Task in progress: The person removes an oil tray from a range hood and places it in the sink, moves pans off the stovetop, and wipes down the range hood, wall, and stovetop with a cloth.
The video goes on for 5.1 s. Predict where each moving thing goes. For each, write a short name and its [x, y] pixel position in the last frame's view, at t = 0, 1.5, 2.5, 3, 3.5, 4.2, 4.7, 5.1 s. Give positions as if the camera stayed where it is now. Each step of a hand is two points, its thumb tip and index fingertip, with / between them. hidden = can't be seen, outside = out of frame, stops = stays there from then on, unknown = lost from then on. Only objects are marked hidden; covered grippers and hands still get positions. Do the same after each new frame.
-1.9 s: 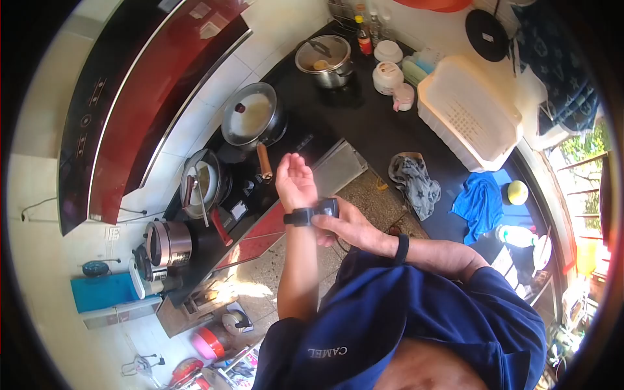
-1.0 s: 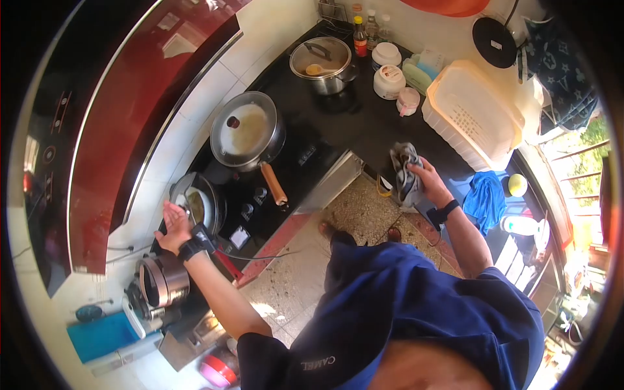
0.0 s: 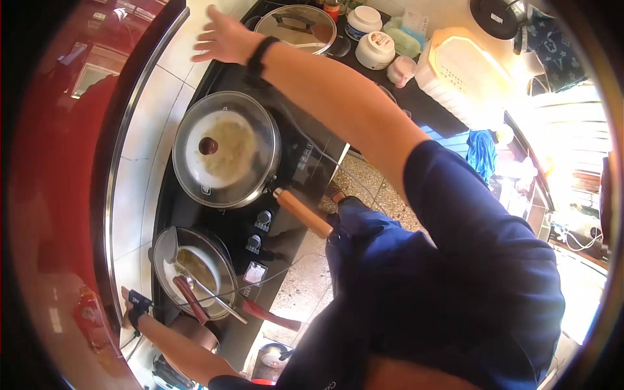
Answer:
long metal oil tray: [113, 146] [117, 171] [199, 241] [362, 291] [445, 289] [478, 296] [525, 288] [529, 278]
left hand: [117, 313]/[116, 301] [123, 327]/[114, 311] [164, 370]/[146, 340] outside/[211, 372] outside/[293, 379] [354, 378]/[379, 349] [450, 349]/[469, 314] unknown
right hand: [210, 5]/[202, 27] [201, 2]/[170, 21] [373, 15]/[322, 14] [496, 102]/[466, 86] [525, 175]/[520, 154] [543, 247]/[542, 238] [547, 283]/[548, 274] [542, 307]/[547, 297]

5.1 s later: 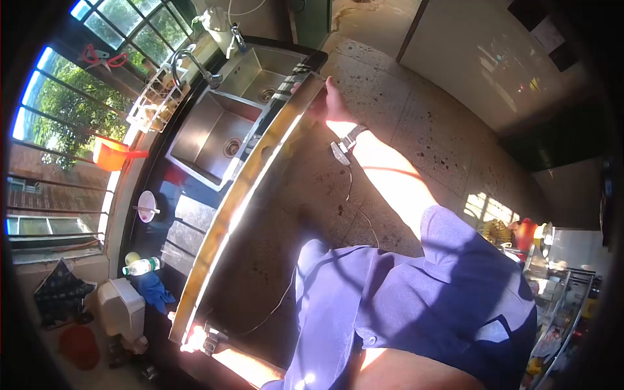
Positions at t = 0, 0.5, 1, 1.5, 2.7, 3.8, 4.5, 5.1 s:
long metal oil tray: [243, 191] [314, 79] [361, 22] outside outside outside outside outside
right hand: [331, 75]/[301, 76] [405, 35]/[385, 30] [419, 6]/[406, 4] outside outside outside outside outside

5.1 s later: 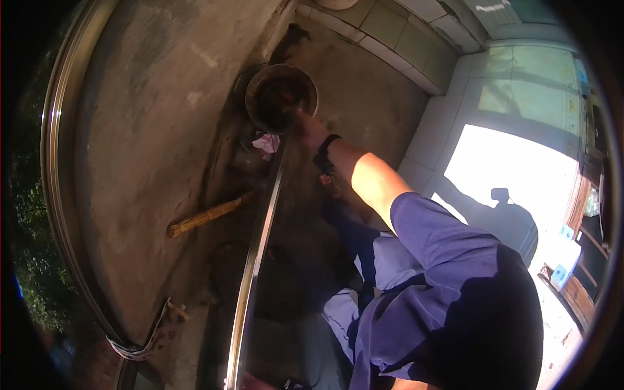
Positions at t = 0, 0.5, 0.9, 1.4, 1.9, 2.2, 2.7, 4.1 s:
long metal oil tray: [258, 242] [236, 232] [204, 273] outside outside outside outside outside
left hand: outside/[223, 389] outside outside outside outside outside outside outside
right hand: [299, 105]/[286, 109] [288, 92]/[278, 98] [290, 86]/[279, 93] [303, 99]/[289, 104] [279, 186]/[242, 182] [232, 361]/[219, 353] outside outside

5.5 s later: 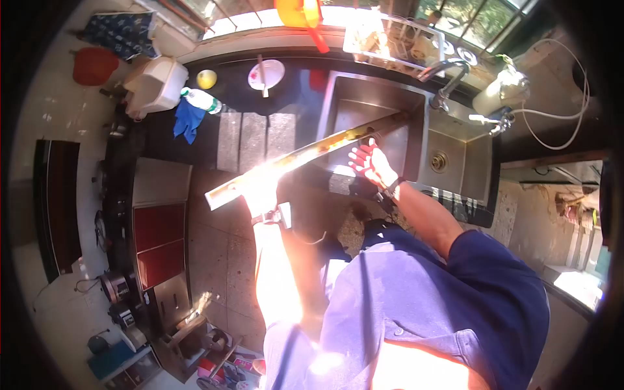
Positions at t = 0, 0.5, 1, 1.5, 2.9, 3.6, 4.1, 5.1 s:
long metal oil tray: [307, 154] [238, 208] [189, 227] hidden hidden hidden hidden hidden
grey patterned cloth: hidden [134, 143] [134, 143] [134, 143] [82, 160] [80, 185] [79, 177] [82, 208]
left hand: [261, 196]/[277, 187] [233, 213]/[243, 206] [166, 232]/[182, 221] [144, 289]/[150, 280] [116, 275]/[120, 268] [115, 273]/[120, 267] [120, 281]/[125, 275] [123, 287]/[125, 281]
right hand: [372, 137]/[360, 144] [229, 244]/[228, 249] [159, 234]/[160, 231] [120, 173]/[118, 157] [78, 153]/[76, 157] [77, 178]/[75, 181] [76, 168]/[75, 170] [77, 203]/[76, 202]

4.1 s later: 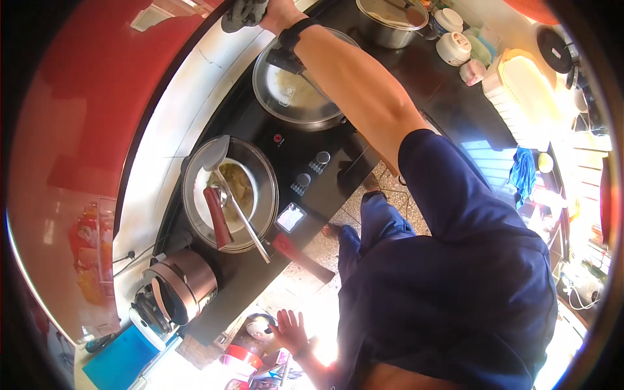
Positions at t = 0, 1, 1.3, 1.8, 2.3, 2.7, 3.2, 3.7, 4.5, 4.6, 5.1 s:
grey patterned cloth: [244, 13] [183, 105] [166, 140] [148, 191] [147, 214] [143, 225] [143, 234] [146, 221] [167, 143] [174, 128] [218, 47]
left hand: [269, 323]/[279, 310] [262, 328]/[270, 316] [268, 335]/[276, 324] [277, 345]/[283, 333] [285, 350]/[290, 336] [291, 359]/[294, 346] [284, 354]/[288, 339] [278, 354]/[282, 340] [263, 341]/[270, 328] [263, 338]/[269, 325] [260, 327]/[268, 310]
right hand: outside [180, 83]/[173, 75] [158, 121]/[150, 117] [137, 182]/[130, 180] [131, 206]/[125, 206] [127, 212]/[121, 213] [127, 224]/[121, 226] [127, 205]/[121, 211] [158, 118]/[147, 123] [165, 101]/[154, 108] [222, 23]/[208, 26]

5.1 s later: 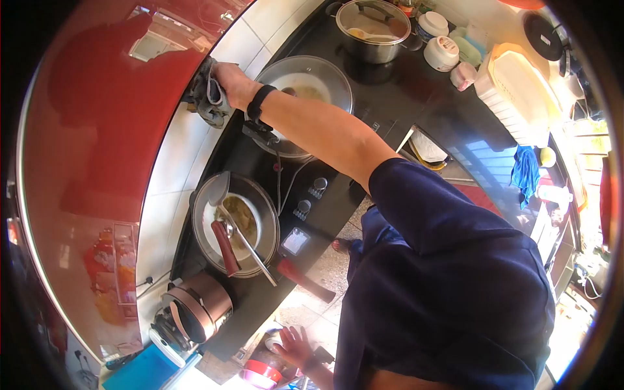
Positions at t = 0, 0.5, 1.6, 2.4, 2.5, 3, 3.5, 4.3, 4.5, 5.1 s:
grey patterned cloth: [207, 93] [235, 50] [280, 14] [249, 284] [248, 293] [242, 323] [233, 333] [249, 21] [212, 76] [254, 25]
left hand: [272, 343]/[280, 327] [265, 336]/[274, 320] [216, 339]/[222, 304] [194, 292]/[189, 275] [195, 300]/[185, 286] [195, 334]/[182, 317] [268, 366]/[223, 351] [266, 305]/[275, 291] [275, 289]/[287, 277] [293, 276]/[302, 268]
right hand: [205, 69]/[193, 74] [239, 30]/[228, 31] [291, 1]/outside [261, 255]/[249, 266] [262, 262]/[249, 274] [264, 295]/[255, 298] [229, 308]/[217, 300] [265, 0]/[259, 1] [220, 54]/[220, 55] outside

